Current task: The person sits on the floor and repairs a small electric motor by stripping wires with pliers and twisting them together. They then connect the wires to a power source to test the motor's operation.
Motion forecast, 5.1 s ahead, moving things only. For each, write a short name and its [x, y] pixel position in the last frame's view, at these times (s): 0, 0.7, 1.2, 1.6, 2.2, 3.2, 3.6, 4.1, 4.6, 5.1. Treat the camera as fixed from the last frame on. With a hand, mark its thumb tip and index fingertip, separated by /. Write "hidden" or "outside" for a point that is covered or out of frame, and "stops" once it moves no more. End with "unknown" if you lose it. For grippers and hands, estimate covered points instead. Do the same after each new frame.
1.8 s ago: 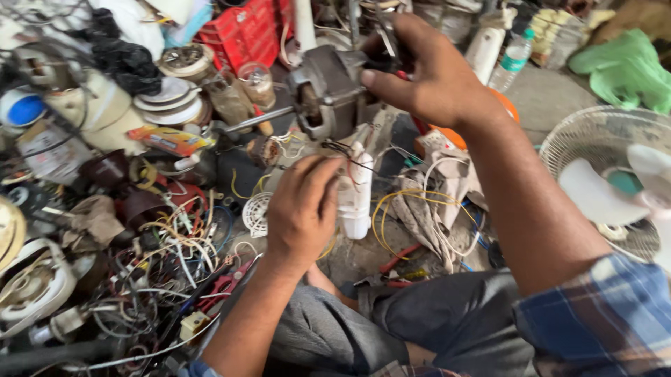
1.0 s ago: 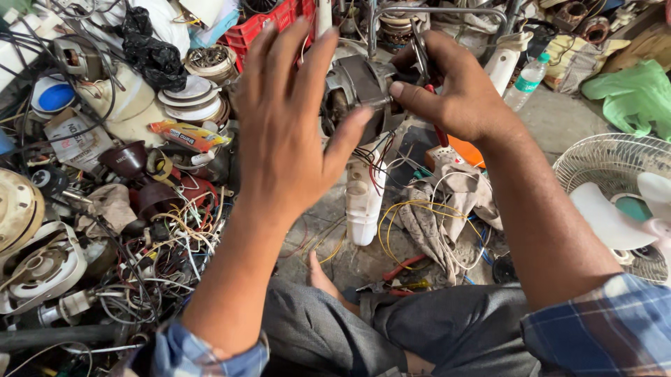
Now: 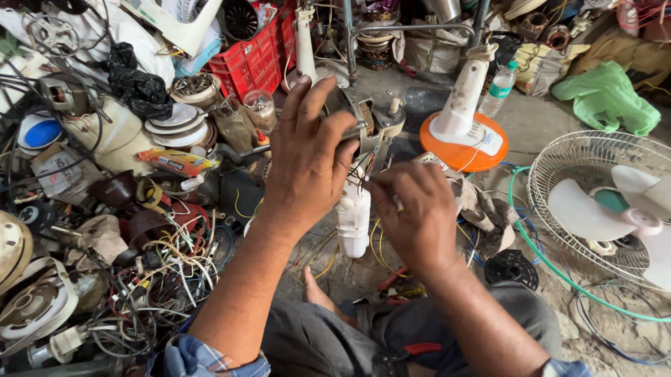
left hand: [354, 143]/[348, 123] [380, 184]/[368, 162] [373, 171]/[361, 166] [376, 171]/[366, 167] [378, 173]/[364, 176] [383, 180]/[376, 175] [382, 180]/[374, 174] [382, 178]/[375, 176] [381, 177]/[374, 175] [382, 173]/[367, 177]
right hand: [368, 187]/[377, 180] [387, 169]/[387, 184] [383, 188]/[386, 188] [394, 197]/[399, 187] [410, 172]/[406, 176] [401, 172]/[403, 171] [406, 178]/[408, 153] [413, 167]/[400, 175] [399, 167]/[396, 182] [403, 168]/[406, 165]

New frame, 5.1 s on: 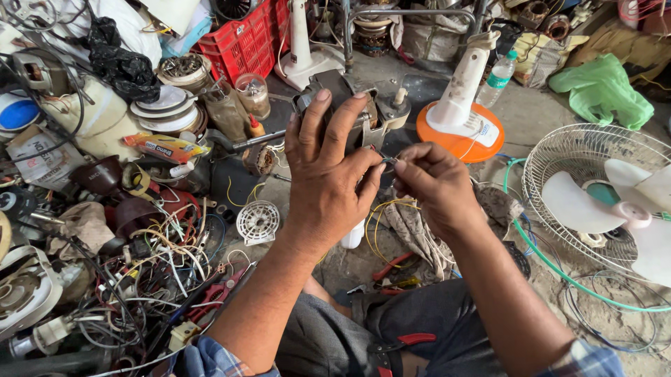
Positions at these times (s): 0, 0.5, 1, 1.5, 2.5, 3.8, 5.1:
left hand: [383, 166]/[368, 170] [384, 169]/[370, 171] [391, 179]/[376, 168] [384, 169]/[379, 169] [382, 172]/[383, 162] [361, 172]/[346, 172] [372, 171]/[365, 160]
right hand: [404, 160]/[406, 157] [406, 181]/[411, 173] [399, 170]/[405, 162] [406, 165]/[408, 155] [401, 165]/[398, 155] [383, 177]/[379, 158] [384, 172]/[387, 163]

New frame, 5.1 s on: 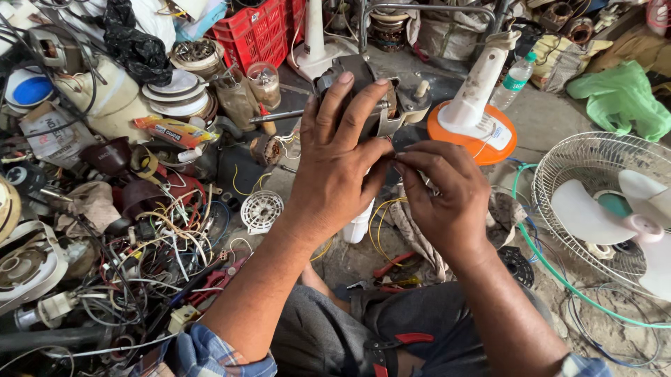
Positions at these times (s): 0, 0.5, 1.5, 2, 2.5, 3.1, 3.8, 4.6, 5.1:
fan motor with lead wires on white stand: [360, 97] [363, 98] [365, 98] [364, 98] [363, 101] [364, 101] [369, 97] [369, 94] [370, 89]
left hand: [388, 165]/[382, 154] [392, 171]/[381, 165] [393, 169]/[382, 167] [395, 172]/[385, 167] [392, 177]/[385, 170] [394, 178]/[383, 173] [346, 147]/[363, 144] [375, 188]/[375, 172] [377, 177]/[362, 170]
right hand: [401, 167]/[405, 158] [407, 166]/[411, 160] [405, 170]/[405, 168] [408, 172]/[414, 162] [414, 182]/[422, 166] [409, 181]/[418, 161] [410, 176]/[409, 169] [391, 180]/[382, 183] [394, 179]/[389, 186]

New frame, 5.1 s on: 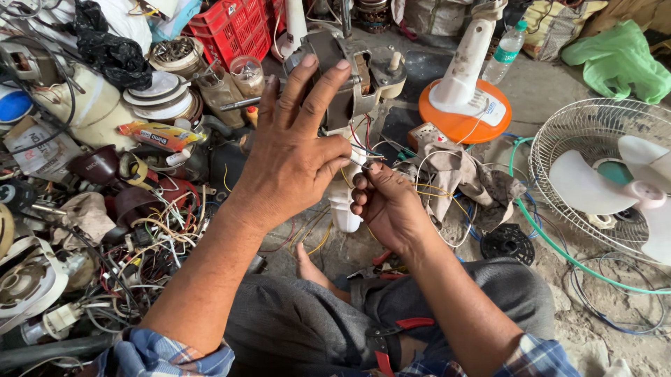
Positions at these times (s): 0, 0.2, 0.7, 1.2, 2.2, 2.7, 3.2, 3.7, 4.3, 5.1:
left hand: [353, 166]/[336, 160] [351, 165]/[336, 160] [346, 168]/[337, 161] [343, 162]/[335, 159] [341, 162]/[329, 159] [343, 159]/[334, 157] [347, 157]/[338, 153] [345, 159]/[336, 156] [333, 158]/[329, 156] [334, 162]/[328, 163]
right hand: [374, 166]/[370, 174] [375, 168]/[368, 174] [374, 165]/[371, 173] [369, 177]/[387, 161] [365, 161]/[374, 165] [376, 161]/[369, 174] [365, 167]/[376, 161] [378, 161]/[364, 171] [355, 175]/[375, 165] [370, 161]/[362, 167]

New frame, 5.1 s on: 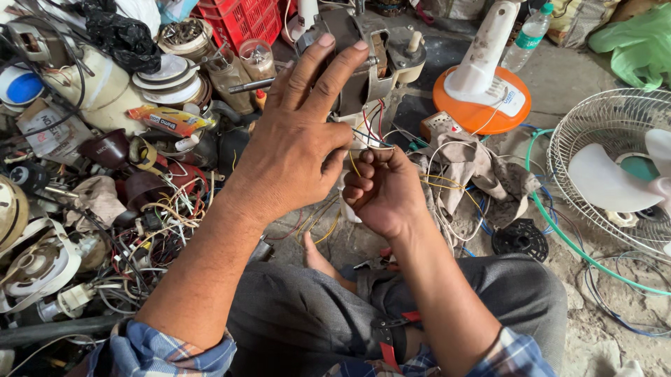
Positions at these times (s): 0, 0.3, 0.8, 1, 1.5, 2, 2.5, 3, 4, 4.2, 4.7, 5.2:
fan motor with lead wires on white stand: [351, 60] [346, 60] [351, 61] [353, 62] [347, 62] [351, 61] [346, 63] [346, 61] [343, 50] [340, 48] [339, 54] [339, 57]
left hand: [343, 152]/[336, 152] [341, 152]/[333, 151] [342, 152]/[336, 152] [340, 152]/[334, 151] [339, 152]/[333, 149] [342, 152]/[336, 149] [351, 142]/[340, 133] [355, 149]/[355, 150] [347, 143]/[338, 145] [357, 137]/[345, 139] [359, 136]/[367, 123] [365, 146]/[365, 134]
right hand: [381, 151]/[372, 157] [379, 165]/[384, 157] [368, 155]/[373, 148] [370, 154]/[369, 154] [373, 160]/[383, 155] [377, 154]/[373, 156] [364, 153]/[359, 164] [385, 151]/[376, 156] [431, 129]/[428, 133] [398, 131]/[400, 134] [385, 143]/[388, 133] [396, 138]/[399, 129]

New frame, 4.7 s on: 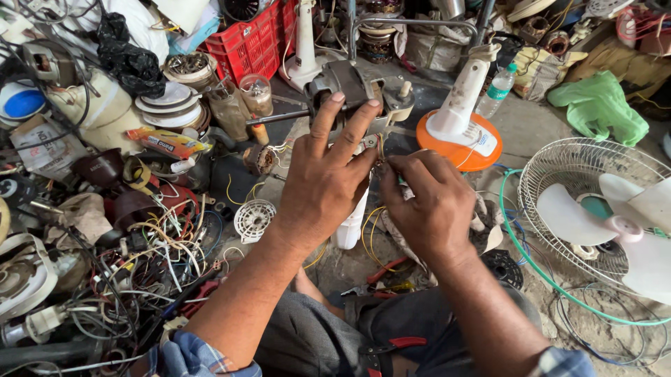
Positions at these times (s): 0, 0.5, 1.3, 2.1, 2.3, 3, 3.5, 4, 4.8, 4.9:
fan motor with lead wires on white stand: [352, 92] [351, 94] [354, 95] [351, 99] [363, 121] [370, 101] [368, 95] [381, 94] [385, 105] [389, 105]
white electrical cord: [438, 217] [438, 217] [438, 217] [438, 217] [438, 217] [445, 234] [439, 226] [572, 188] [662, 275] [662, 276]
dirty beige rag: [404, 232] [404, 232] [404, 232] [404, 232] [404, 232] [404, 232] [404, 232] [504, 162] [471, 218] [471, 218]
left hand: [366, 164]/[373, 153] [369, 172]/[370, 162] [378, 182]/[378, 166] [374, 164]/[375, 132] [374, 133]/[356, 78] [357, 124]/[347, 74] [362, 118]/[342, 75] [380, 111]/[360, 66] [383, 96]/[356, 84] [384, 96]/[355, 86]
right hand: [389, 170]/[393, 162] [398, 167]/[402, 159] [407, 176]/[404, 158] [405, 152]/[409, 163] [415, 157]/[419, 171] [448, 236]/[447, 233] [438, 191]/[421, 173] [587, 158]/[601, 156] outside outside

